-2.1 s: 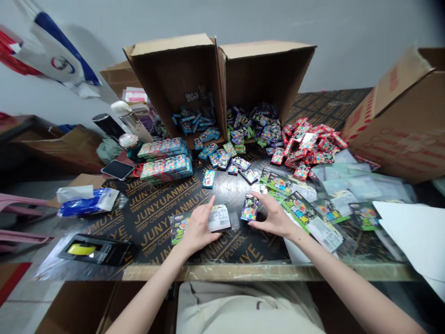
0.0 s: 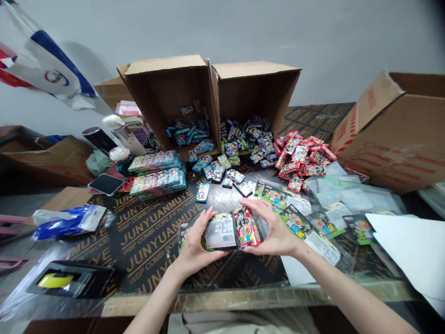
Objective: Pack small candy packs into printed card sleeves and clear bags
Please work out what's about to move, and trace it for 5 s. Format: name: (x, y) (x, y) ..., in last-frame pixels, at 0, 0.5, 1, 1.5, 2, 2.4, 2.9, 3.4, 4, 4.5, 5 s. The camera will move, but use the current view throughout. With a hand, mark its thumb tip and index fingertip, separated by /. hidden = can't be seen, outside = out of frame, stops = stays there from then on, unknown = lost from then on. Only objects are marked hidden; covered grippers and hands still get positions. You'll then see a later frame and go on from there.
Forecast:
printed card sleeve in clear bag: (209, 234) (208, 242) (203, 244) (193, 234) (197, 230) (185, 234) (198, 232) (208, 238) (214, 230) stops
red candy pack: (246, 227) (250, 246) (242, 247) hidden hidden hidden hidden hidden hidden hidden hidden
green candy pack: hidden hidden hidden hidden (222, 156) (220, 233) (241, 226) (239, 235) hidden hidden hidden
cardboard box of purple and green candy: (252, 109) (252, 109) (252, 109) (252, 109) (252, 109) (252, 109) (252, 109) (252, 109) (252, 109) (250, 109) (264, 88)
left hand: (223, 248)/(212, 210) (222, 256)/(219, 244) (214, 261)/(213, 223) (211, 246)/(199, 208) (216, 247)/(213, 213) (221, 226)/(223, 223) (222, 249)/(215, 212) (220, 255)/(215, 212) (229, 232)/(226, 197) (240, 173)/(236, 161) (242, 168)/(235, 160)
right hand: (247, 252)/(241, 206) (253, 260)/(244, 235) (253, 266)/(240, 227) (232, 226)/(224, 209) (223, 157)/(228, 160) (239, 222)/(228, 222) (248, 241)/(243, 212) (246, 251)/(241, 220) (258, 163)/(261, 146) (245, 88)/(246, 67) (277, 97)/(274, 93)

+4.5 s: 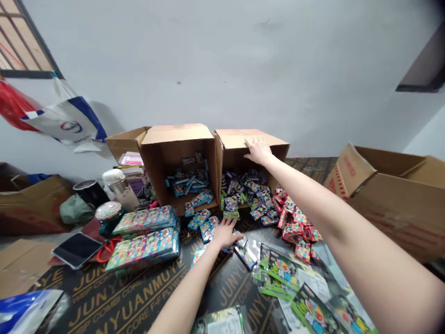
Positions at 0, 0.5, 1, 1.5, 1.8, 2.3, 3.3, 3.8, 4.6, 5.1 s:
printed card sleeve in clear bag: (216, 326) (216, 326) (216, 326) (216, 326) (216, 326) outside outside outside outside outside
cardboard box of purple and green candy: (250, 169) (263, 159) (257, 165) (253, 169) stops
left hand: (243, 236)/(238, 219) (245, 229)/(236, 217) (244, 229)/(236, 222) (245, 229)/(237, 223) (232, 255)/(229, 245) outside/(229, 300) outside outside outside unknown
right hand: (247, 155)/(247, 140) (280, 176)/(276, 170) (263, 151)/(261, 152) (253, 169)/(248, 155) (272, 250)/(268, 245) (276, 331)/(264, 308) outside outside outside/(304, 326) (328, 321)/(317, 311)

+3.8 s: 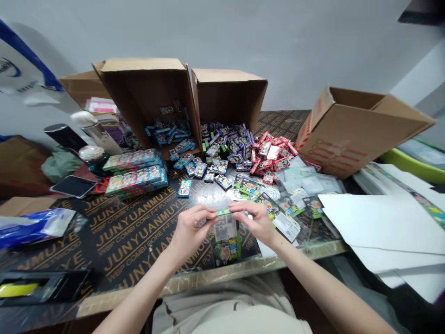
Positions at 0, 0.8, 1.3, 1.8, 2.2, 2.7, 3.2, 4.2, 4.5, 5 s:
printed card sleeve in clear bag: (226, 238) (228, 232) (228, 233) (227, 233) (226, 234) (222, 237) (198, 237) (221, 234) stops
right hand: (235, 214)/(230, 212) (264, 217)/(256, 211) (271, 207)/(266, 204) (266, 211)/(266, 214) (246, 197)/(250, 199) (217, 213)/(225, 211) (271, 203)/(269, 201) (259, 199)/(259, 199) (236, 190)/(239, 193) (228, 208)/(232, 193)

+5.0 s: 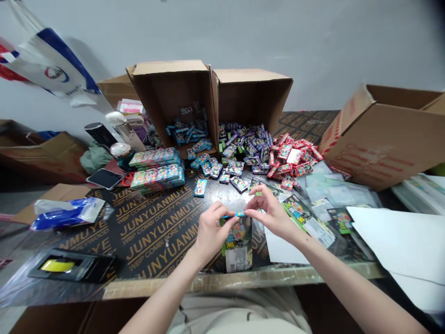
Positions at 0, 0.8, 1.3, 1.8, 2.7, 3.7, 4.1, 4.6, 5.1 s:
printed card sleeve in clear bag: (238, 242) (237, 243) (235, 244) (174, 183) (151, 173) stops
printed card sleeve in clear bag: hidden hidden hidden hidden hidden (274, 193) (226, 202) (225, 248) (219, 262)
printed card sleeve in clear bag: (309, 223) (309, 223) (309, 223) (307, 219) (302, 214) (301, 249) stops
left hand: (236, 218)/(235, 220) (231, 218)/(232, 219) (235, 218)/(230, 222) (171, 197)/(167, 185) (249, 248)/(255, 225) (258, 242)/(258, 230) (244, 218)/(222, 188) (234, 250)/(246, 230) (221, 234)/(229, 236)
right hand: (246, 213)/(251, 198) (238, 212)/(238, 199) (237, 212)/(235, 199) (268, 200)/(274, 184) (284, 215)/(290, 196) (279, 202)/(274, 197) (240, 225)/(233, 209) (236, 234)/(242, 227) (240, 217)/(244, 193)

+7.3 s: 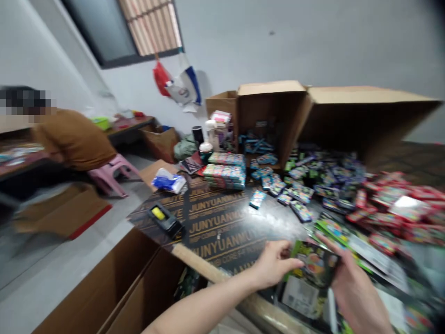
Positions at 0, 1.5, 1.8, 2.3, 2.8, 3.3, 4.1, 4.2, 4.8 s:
printed card sleeve in clear bag: (307, 281) (326, 293) (306, 271) (248, 235) (244, 232) (250, 235) (247, 239) stops
blue candy pack: (258, 199) (258, 199) (258, 199) (259, 198) (270, 236) (296, 246) (283, 250) (282, 254) hidden
left hand: (311, 264)/(305, 257) (317, 273)/(320, 277) (290, 241)/(290, 245) (223, 231)/(219, 223) (265, 228)/(264, 230) (273, 265)/(274, 228) (264, 261)/(270, 223) (264, 263)/(270, 224) (269, 261)/(272, 222)

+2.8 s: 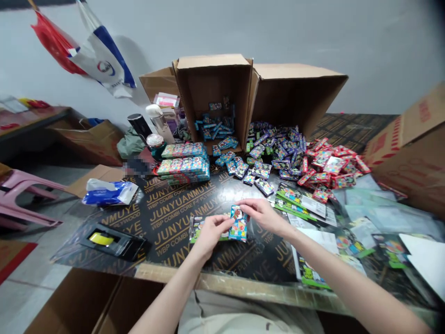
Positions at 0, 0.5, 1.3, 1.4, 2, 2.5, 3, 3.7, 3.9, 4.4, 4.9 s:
printed card sleeve in clear bag: (212, 229) (220, 229) (217, 232) (219, 233) (218, 235) (219, 231) (224, 228) (204, 227) (214, 226) (233, 222) (243, 219)
blue candy pack: (238, 223) (262, 223) (252, 230) (252, 233) hidden hidden hidden hidden hidden hidden hidden
purple candy pack: (264, 186) (264, 186) (264, 186) (264, 186) (264, 186) (264, 188) (247, 206) (249, 204) (252, 218) (264, 216) hidden
left hand: (232, 219)/(232, 220) (245, 249)/(241, 213) (237, 247)/(237, 210) (237, 248)/(237, 210) (242, 245)/(239, 208) (251, 230)/(244, 208) (236, 238)/(228, 206) (221, 236)/(217, 201) (230, 236)/(225, 199) (247, 233)/(243, 196) (253, 227)/(243, 194)
right hand: (242, 205)/(235, 203) (265, 239)/(262, 215) (258, 247)/(254, 218) (258, 249)/(253, 221) (259, 212)/(259, 196) (263, 200)/(264, 184) (248, 218)/(241, 221) (252, 217)/(247, 191) (256, 234)/(252, 201) (268, 228)/(271, 201) (266, 220)/(267, 199)

